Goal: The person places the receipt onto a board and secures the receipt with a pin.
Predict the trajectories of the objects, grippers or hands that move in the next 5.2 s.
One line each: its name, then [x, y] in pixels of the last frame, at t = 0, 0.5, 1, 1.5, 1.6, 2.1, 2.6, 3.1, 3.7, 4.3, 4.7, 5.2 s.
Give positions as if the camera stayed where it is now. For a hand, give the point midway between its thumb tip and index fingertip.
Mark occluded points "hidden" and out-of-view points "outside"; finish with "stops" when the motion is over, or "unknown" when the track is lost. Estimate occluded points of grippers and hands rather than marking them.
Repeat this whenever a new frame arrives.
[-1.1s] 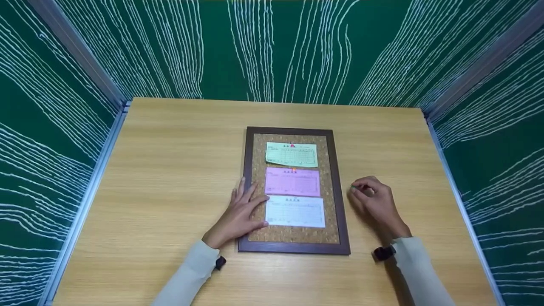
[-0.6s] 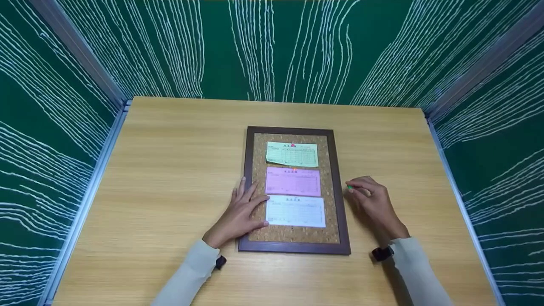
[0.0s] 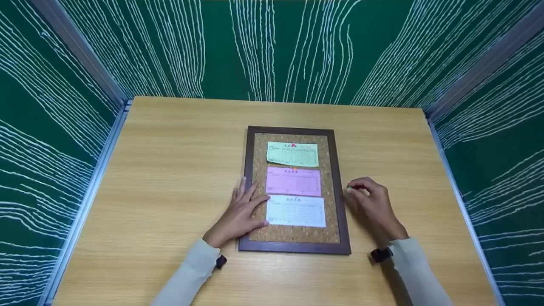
green push pin: [348, 190] [345, 193] [340, 195] [333, 196] [331, 197] [321, 199] [310, 201] [305, 198] [300, 198] [296, 198] stops
right hand: [359, 187] [356, 190] [350, 192] [343, 194] [342, 194] [331, 197] [320, 200] [315, 197] [310, 196] stops

